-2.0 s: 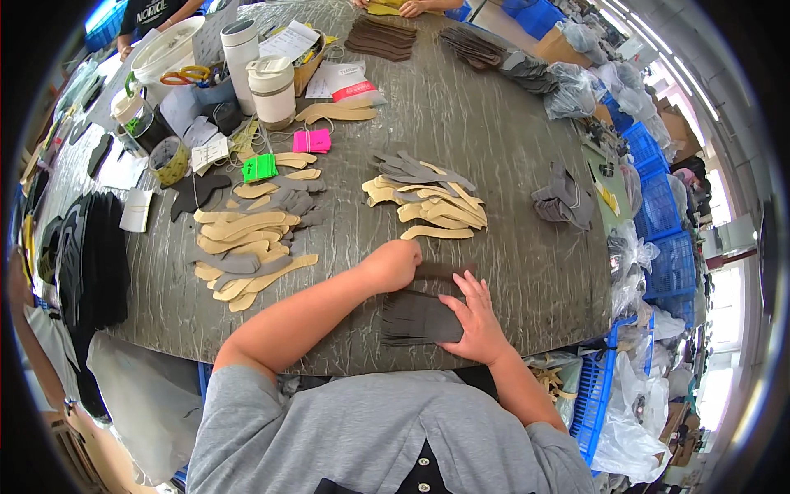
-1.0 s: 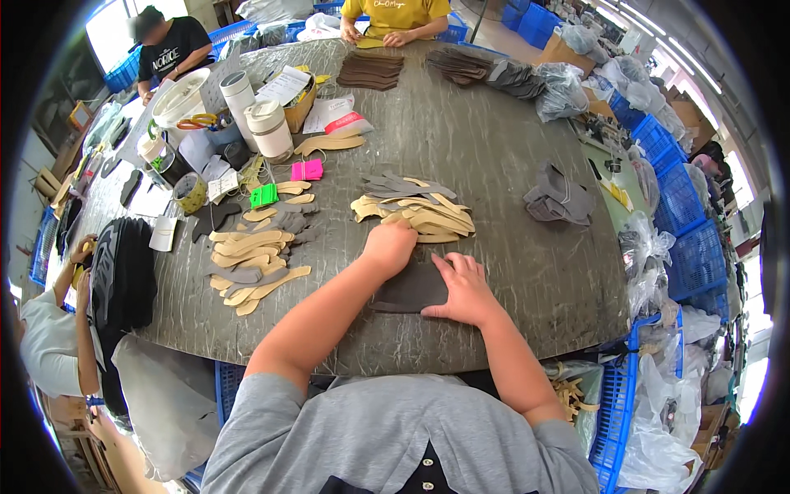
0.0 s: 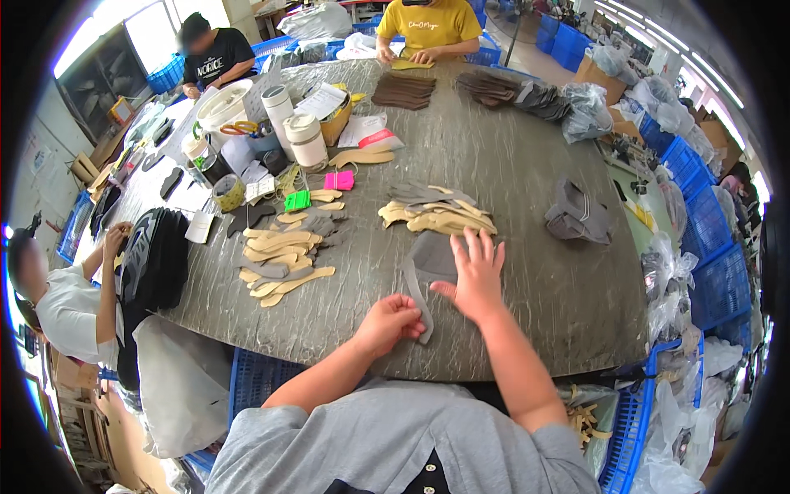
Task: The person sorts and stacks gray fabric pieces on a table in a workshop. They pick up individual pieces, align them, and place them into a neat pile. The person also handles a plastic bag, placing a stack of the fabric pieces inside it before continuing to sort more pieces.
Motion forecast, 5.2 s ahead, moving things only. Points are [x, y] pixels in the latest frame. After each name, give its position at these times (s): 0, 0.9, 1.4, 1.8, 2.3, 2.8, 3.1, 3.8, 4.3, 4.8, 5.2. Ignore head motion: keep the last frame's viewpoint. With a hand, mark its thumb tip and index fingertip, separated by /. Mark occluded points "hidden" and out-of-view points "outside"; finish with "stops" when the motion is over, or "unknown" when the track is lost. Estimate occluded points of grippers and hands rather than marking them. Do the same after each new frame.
bunch of gray strips with tan backing: [420, 194] [429, 176] [424, 175] [472, 180] [511, 267] [475, 302] [428, 315] [439, 332] [433, 326] stops
tied bundle of gray fabric pieces: [581, 210] [581, 210] [581, 210] [581, 210] [581, 210] [581, 210] [581, 210] [581, 210] [581, 210] [586, 214] [609, 193]
curved gray strip with tan backing: [415, 290] [451, 275] [507, 278] [503, 276] hidden hidden hidden hidden hidden hidden hidden
left hand: [419, 311]/[418, 309] [428, 213]/[441, 195] [431, 202]/[437, 194] [453, 189]/[457, 183] [488, 264]/[491, 256] [473, 272]/[470, 261] [416, 324]/[424, 308] [416, 336]/[432, 315] [415, 334]/[423, 312] [416, 327]/[419, 316] [417, 329]/[420, 319]
right hand: [431, 286]/[456, 240] [440, 285]/[451, 263] [507, 249]/[493, 246] [505, 243]/[494, 241] [504, 244]/[488, 238] [433, 302]/[432, 285] [416, 332]/[409, 319] [434, 341]/[439, 323] [435, 340]/[436, 324] [566, 203]/[575, 178] [603, 203]/[617, 183]

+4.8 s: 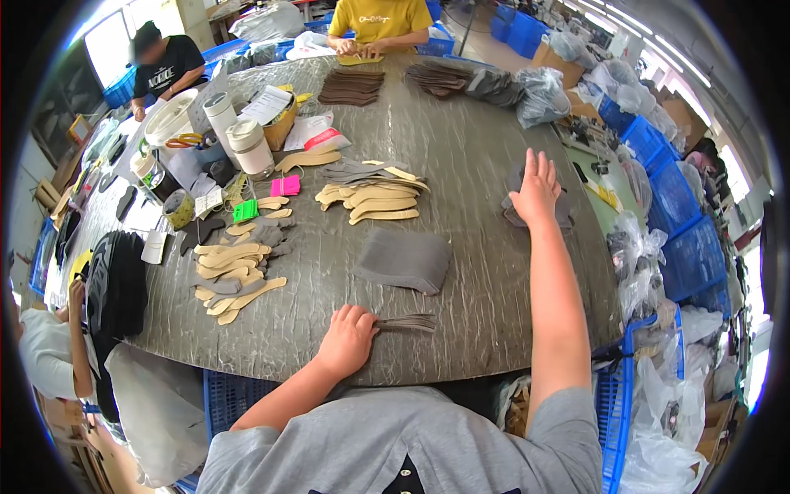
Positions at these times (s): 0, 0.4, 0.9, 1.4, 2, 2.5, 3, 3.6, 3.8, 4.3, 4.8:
fanned stack of gray fabric pieces: [404, 259] [404, 259] [404, 259] [404, 259] [404, 259] [404, 259] [404, 259] [400, 267] [399, 274] stops
bunch of gray strips with tan backing: [395, 324] [393, 325] [392, 326] [390, 320] [387, 321] [380, 325] [330, 320] [325, 352] [329, 358] [370, 353] [371, 351]
tied bundle of gray fabric pieces: [538, 195] [561, 172] [462, 201] stops
left hand: [372, 331]/[373, 320] [374, 333]/[374, 323] [373, 333]/[374, 323] [371, 327]/[372, 315] [369, 330]/[372, 313] [362, 323]/[361, 298] [293, 270]/[298, 259] [325, 299]/[335, 297] [332, 307]/[349, 304] [390, 392]/[377, 301] [369, 369]/[385, 312]
right hand: [516, 185]/[524, 160] [556, 183]/[569, 161] [487, 208]/[501, 205] outside [397, 339]/[400, 316] [400, 331]/[395, 318] [355, 310]/[361, 272] [368, 354]/[368, 291] [372, 364]/[371, 311] [376, 348]/[377, 344] [377, 356]/[377, 356]

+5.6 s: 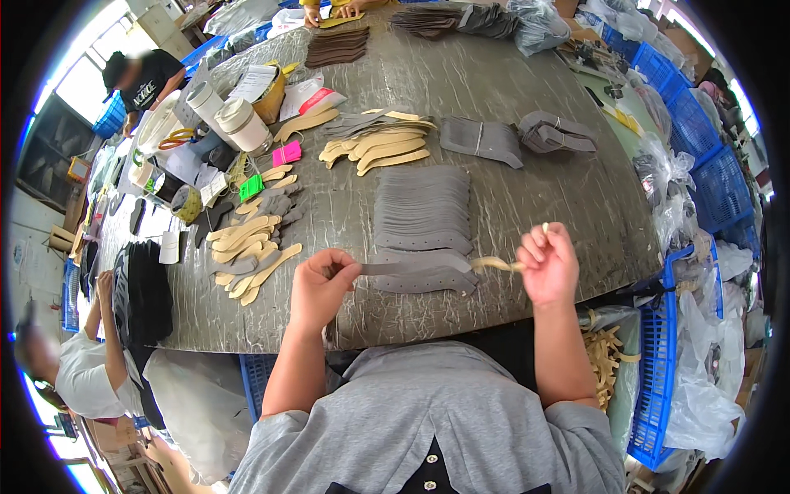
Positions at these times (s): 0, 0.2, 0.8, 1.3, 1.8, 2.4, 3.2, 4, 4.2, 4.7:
bunch of gray strips with tan backing: [331, 324] [339, 332] [356, 334] [358, 339] [349, 340] [351, 340] [353, 340] [366, 340] [371, 340] [382, 339]
curved gray adhesive strip: [417, 263] [425, 282] [426, 264] [433, 276] [427, 283] [428, 285] [415, 279] [525, 237] stops
tan backing paper strip: [496, 263] [505, 274] [527, 303] hidden hidden hidden hidden hidden hidden hidden
left hand: [361, 270]/[356, 270] [370, 276]/[366, 279] [381, 272]/[378, 275] [384, 278]/[382, 281] [384, 278]/[378, 281] [385, 281]/[379, 283] [384, 280]/[379, 278] [431, 293]/[417, 242] [447, 322]/[430, 246] [410, 280]/[413, 256]
right hand: [541, 230]/[542, 233] [488, 276]/[489, 269] [473, 302]/[479, 297] [542, 320]/[547, 324] [467, 284]/[473, 281] [466, 290]/[472, 283] [441, 298]/[407, 286] [465, 265]/[463, 258] [415, 300]/[413, 295] [426, 287]/[420, 291]

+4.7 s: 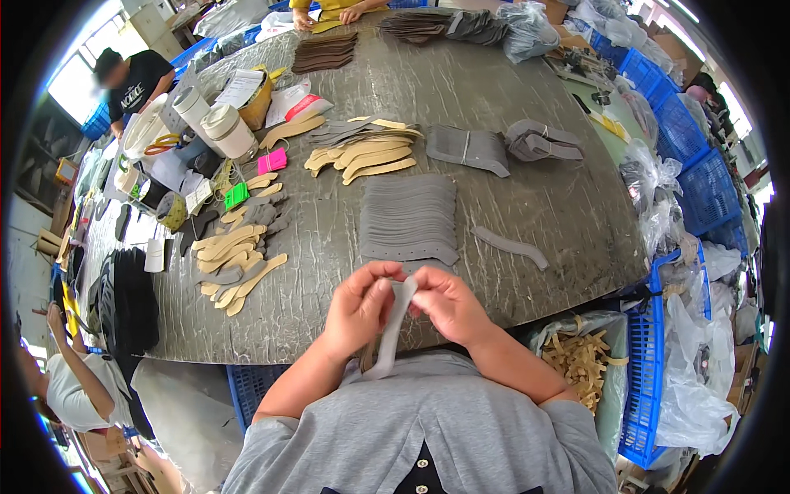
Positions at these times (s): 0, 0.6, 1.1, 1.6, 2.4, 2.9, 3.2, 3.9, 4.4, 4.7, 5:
bunch of gray strips with tan backing: [369, 351] [322, 348] hidden hidden hidden hidden hidden hidden hidden hidden [335, 347]
curved gray adhesive strip: [394, 324] [411, 292] [412, 287] [411, 288] [429, 288] [510, 246] stops
curved gray adhesive strip: hidden hidden hidden hidden hidden hidden hidden [409, 322] [404, 284] [413, 285] [413, 284]
tan backing paper strip: hidden [507, 319] [476, 327] hidden hidden hidden hidden [437, 336] [516, 292] [478, 325] [472, 324]
left hand: [395, 292]/[398, 267] [358, 286]/[357, 287] [370, 289]/[365, 287] [371, 290]/[366, 289] [381, 288]/[379, 276] [436, 330]/[413, 257] [441, 350]/[423, 260] [404, 287]/[411, 268] [350, 280]/[348, 283] [364, 281]/[362, 285] [368, 283]/[365, 285]
right hand: [412, 298]/[406, 302] [491, 274]/[495, 265] [452, 287]/[460, 283] [451, 289]/[455, 281] [468, 273]/[471, 272] [446, 296]/[443, 289] [412, 316]/[407, 308] [423, 294]/[418, 294] [521, 249]/[524, 247] [456, 286]/[464, 283] [453, 285]/[460, 278]

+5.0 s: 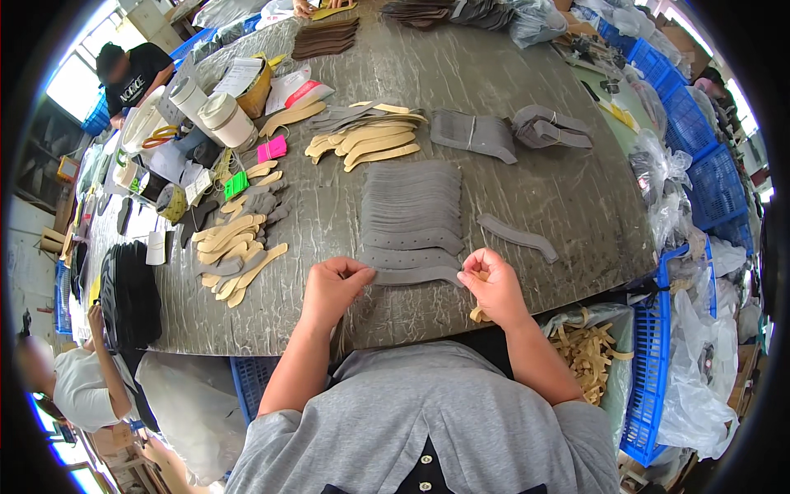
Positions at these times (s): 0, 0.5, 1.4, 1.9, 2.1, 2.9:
bunch of gray strips with tan backing: [337, 338] hidden hidden [361, 333] hidden hidden
curved gray adhesive strip: [417, 274] [416, 274] [410, 274] [493, 248] [506, 241] [518, 243]
tan backing paper strip: [478, 315] hidden hidden hidden hidden [448, 338]
left hand: [371, 272]/[368, 274] [373, 274]/[367, 274] [373, 271]/[368, 269] [391, 263]/[382, 249] [422, 290]/[409, 247] [448, 332]/[447, 267]
right hand: [458, 275]/[466, 268] [456, 271]/[464, 262] [453, 278]/[445, 268] [523, 257]/[525, 249] [512, 259]/[516, 248] [420, 305]/[416, 303]

